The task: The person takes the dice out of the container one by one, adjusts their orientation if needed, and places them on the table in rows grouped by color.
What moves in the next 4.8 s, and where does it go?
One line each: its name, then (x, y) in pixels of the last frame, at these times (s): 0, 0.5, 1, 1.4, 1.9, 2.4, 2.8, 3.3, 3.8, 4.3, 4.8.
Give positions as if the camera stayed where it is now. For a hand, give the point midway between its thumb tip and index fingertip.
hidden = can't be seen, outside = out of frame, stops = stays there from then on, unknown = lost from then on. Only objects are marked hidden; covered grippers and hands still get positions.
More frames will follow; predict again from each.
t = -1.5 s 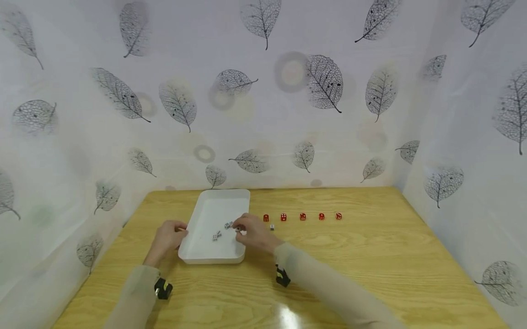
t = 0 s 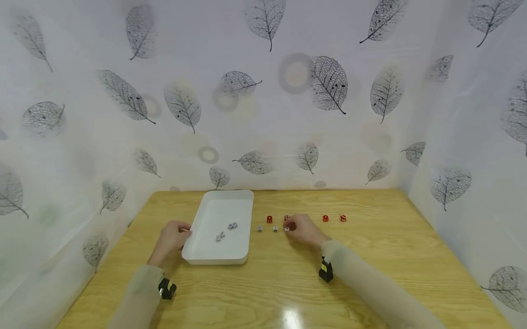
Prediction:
right hand: (284, 231) (286, 231) (287, 229) (288, 229) (289, 228) (289, 227) (276, 230) (255, 231) (239, 228) (228, 231) (219, 235)

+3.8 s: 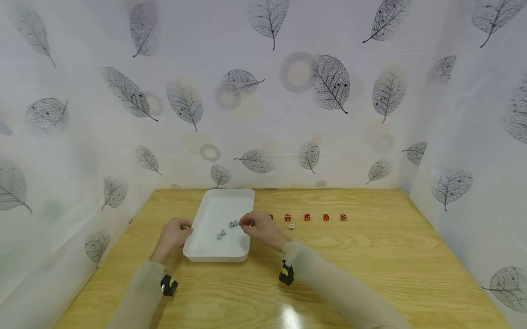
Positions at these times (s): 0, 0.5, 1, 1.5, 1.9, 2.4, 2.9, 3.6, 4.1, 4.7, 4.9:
small white die: (223, 232) (223, 232) (223, 232) (224, 233) (224, 233) (224, 231) (231, 228) (246, 226) (263, 227) (281, 230) (289, 228)
right hand: (240, 227) (229, 229) (220, 233) (221, 235) (223, 238) (221, 233) (228, 230) (243, 226) (259, 228) (279, 231) (286, 230)

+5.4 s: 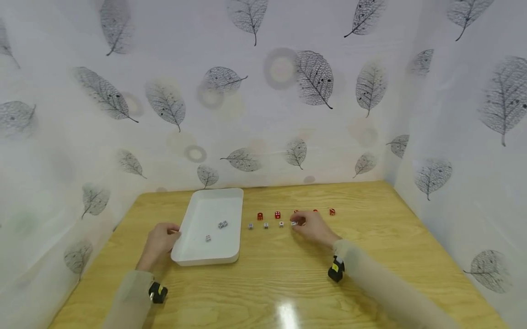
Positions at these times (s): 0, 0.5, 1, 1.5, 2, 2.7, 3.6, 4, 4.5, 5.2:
right hand: (291, 225) (299, 225) (296, 224) (296, 224) (298, 224) (283, 227) (238, 228) (224, 221) (225, 223) (223, 229)

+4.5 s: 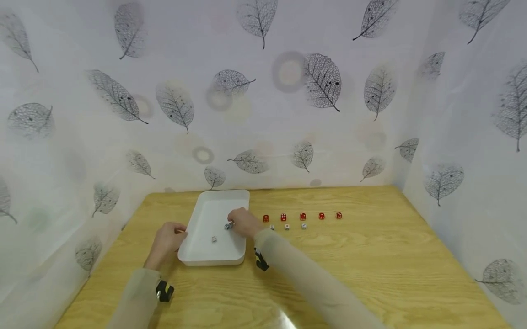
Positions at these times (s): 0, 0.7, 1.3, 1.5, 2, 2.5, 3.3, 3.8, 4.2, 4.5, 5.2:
small white die: (231, 225) (230, 227) (230, 227) (231, 224) (239, 223) (247, 228) (274, 223) (292, 222) (306, 219) (316, 218) (322, 222)
right hand: (231, 224) (229, 230) (224, 230) (225, 227) (237, 226) (245, 231) (273, 227) (290, 226) (305, 222) (315, 220) (320, 225)

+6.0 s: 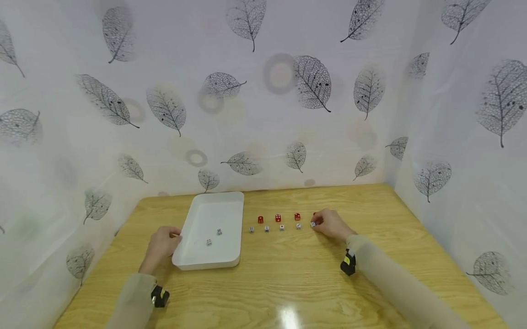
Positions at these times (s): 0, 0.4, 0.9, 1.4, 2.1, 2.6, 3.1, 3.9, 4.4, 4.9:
right hand: (312, 226) (313, 226) (313, 226) (315, 231) (281, 235) (253, 236) (231, 235) (220, 230) (216, 231) (218, 237)

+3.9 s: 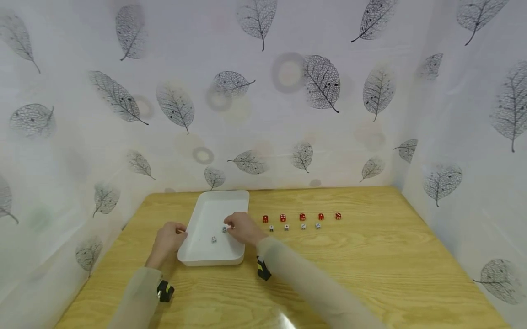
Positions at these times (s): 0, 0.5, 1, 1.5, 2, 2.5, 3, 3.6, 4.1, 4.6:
small white die: (224, 229) (224, 229) (225, 230) (226, 228) (240, 227) (275, 228) (305, 223) (336, 221) (344, 221) (333, 225)
right hand: (225, 228) (222, 228) (224, 235) (224, 231) (237, 229) (272, 230) (304, 226) (334, 221) (342, 223) (331, 227)

